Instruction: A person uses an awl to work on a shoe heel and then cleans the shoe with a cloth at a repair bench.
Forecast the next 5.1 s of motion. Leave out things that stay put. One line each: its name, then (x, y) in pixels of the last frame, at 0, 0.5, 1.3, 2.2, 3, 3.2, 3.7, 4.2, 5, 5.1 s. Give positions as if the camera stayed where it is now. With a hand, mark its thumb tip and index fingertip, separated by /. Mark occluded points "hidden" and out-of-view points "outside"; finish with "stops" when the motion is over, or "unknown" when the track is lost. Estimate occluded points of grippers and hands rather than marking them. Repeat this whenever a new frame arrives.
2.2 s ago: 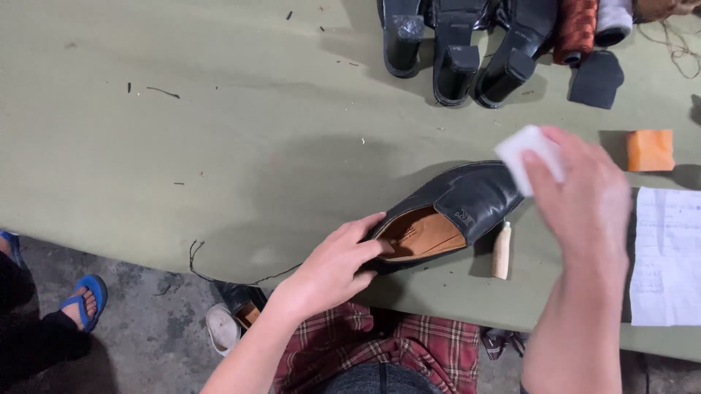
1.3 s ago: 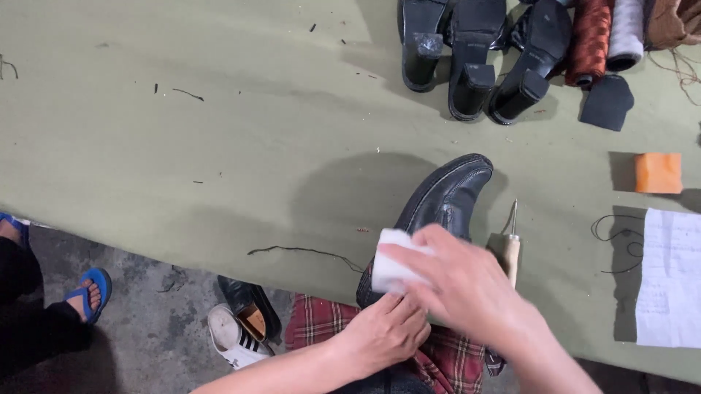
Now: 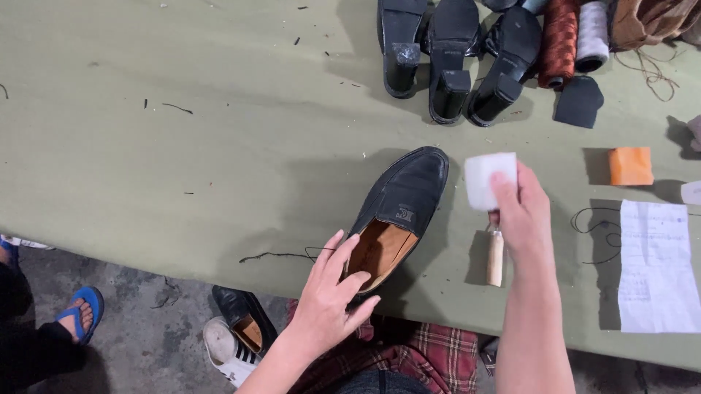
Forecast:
black leather loafer with tan lining: (396, 217) (394, 219) (412, 222) (412, 222) (414, 233) (415, 235) (403, 234) (393, 235) (418, 229) (420, 234)
white sponge block: (489, 181) (470, 245) (501, 319) (473, 358) (446, 285) (401, 361) (418, 315) (435, 176) (481, 285) (491, 283)
left hand: (377, 292)/(365, 279) (341, 311)/(356, 263) (349, 322)/(361, 280) (419, 259)/(428, 255) (387, 305)/(376, 314) (386, 306)/(377, 315) (368, 302)/(359, 311) (381, 314)/(366, 318) (392, 298)/(396, 291) (389, 295)/(397, 294)
right hand: (491, 181)/(492, 165) (481, 240)/(473, 227) (503, 328)/(527, 285) (473, 379)/(474, 350) (439, 300)/(459, 265) (405, 374)/(401, 335) (417, 336)/(420, 303) (430, 201)/(439, 167) (477, 309)/(480, 268) (489, 303)/(498, 259)

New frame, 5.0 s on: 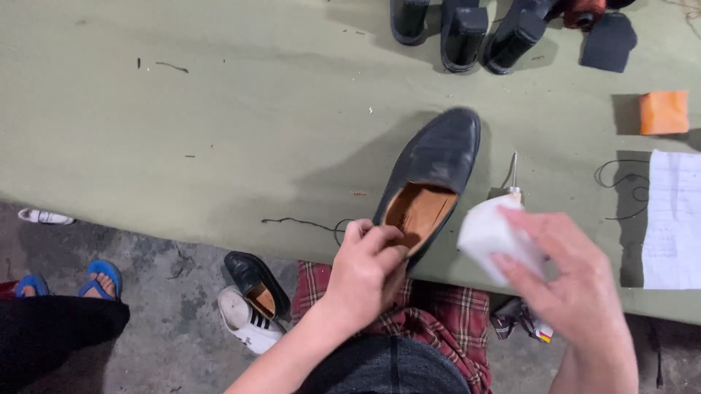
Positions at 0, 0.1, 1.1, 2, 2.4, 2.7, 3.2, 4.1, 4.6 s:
black leather loafer with tan lining: (430, 184) (433, 188) (435, 185) (441, 189) (447, 180) (444, 163) stops
white sponge block: (498, 239) (510, 236) (415, 219) (568, 146) (552, 144) (570, 131) (546, 129) stops
long black thread: (324, 228) (324, 228) (324, 228) (324, 228) (324, 228) (324, 228) (324, 228) (344, 230) (418, 267)
left hand: (404, 256)/(408, 249) (401, 253)/(409, 252) (399, 280)/(403, 265) (432, 276)/(428, 272) (464, 269)/(448, 271) (458, 251)/(445, 250) (408, 247)/(415, 228) (390, 249)/(390, 255) (405, 324)/(406, 322)
right hand: (494, 264)/(498, 221) (507, 257)/(518, 211) (432, 237)/(432, 237) (565, 166)/(590, 140) (551, 156)/(573, 136) (562, 153)/(589, 126) (544, 157)/(564, 130) (443, 276)/(446, 246) (410, 273)/(389, 274)

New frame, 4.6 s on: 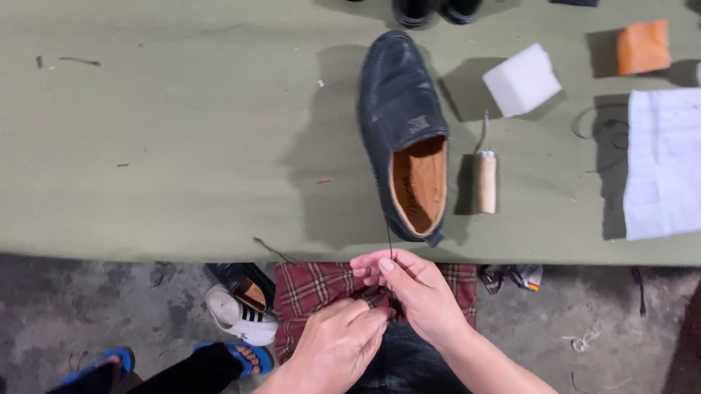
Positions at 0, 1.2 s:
left hand: (383, 318)/(385, 315) (345, 289)/(348, 273)
right hand: (384, 261)/(362, 266) (406, 192)/(407, 200)

